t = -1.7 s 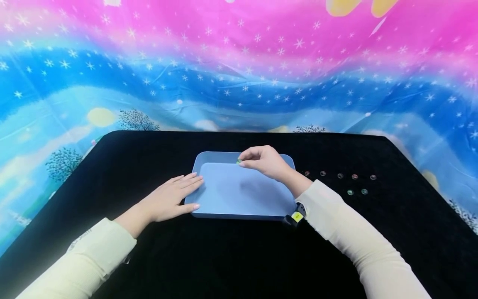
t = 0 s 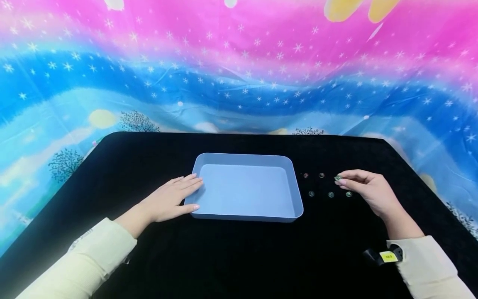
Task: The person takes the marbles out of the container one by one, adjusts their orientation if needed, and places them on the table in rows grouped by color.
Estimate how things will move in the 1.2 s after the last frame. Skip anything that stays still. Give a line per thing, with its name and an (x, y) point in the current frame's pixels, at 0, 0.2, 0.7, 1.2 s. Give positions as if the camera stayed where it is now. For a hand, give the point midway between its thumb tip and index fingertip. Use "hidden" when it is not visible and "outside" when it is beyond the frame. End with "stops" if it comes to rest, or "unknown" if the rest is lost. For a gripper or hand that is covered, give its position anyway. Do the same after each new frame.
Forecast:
green glass marble: (338, 179) (346, 179) (362, 180) (374, 184)
right hand: (346, 179) (354, 179) (369, 180) (376, 187)

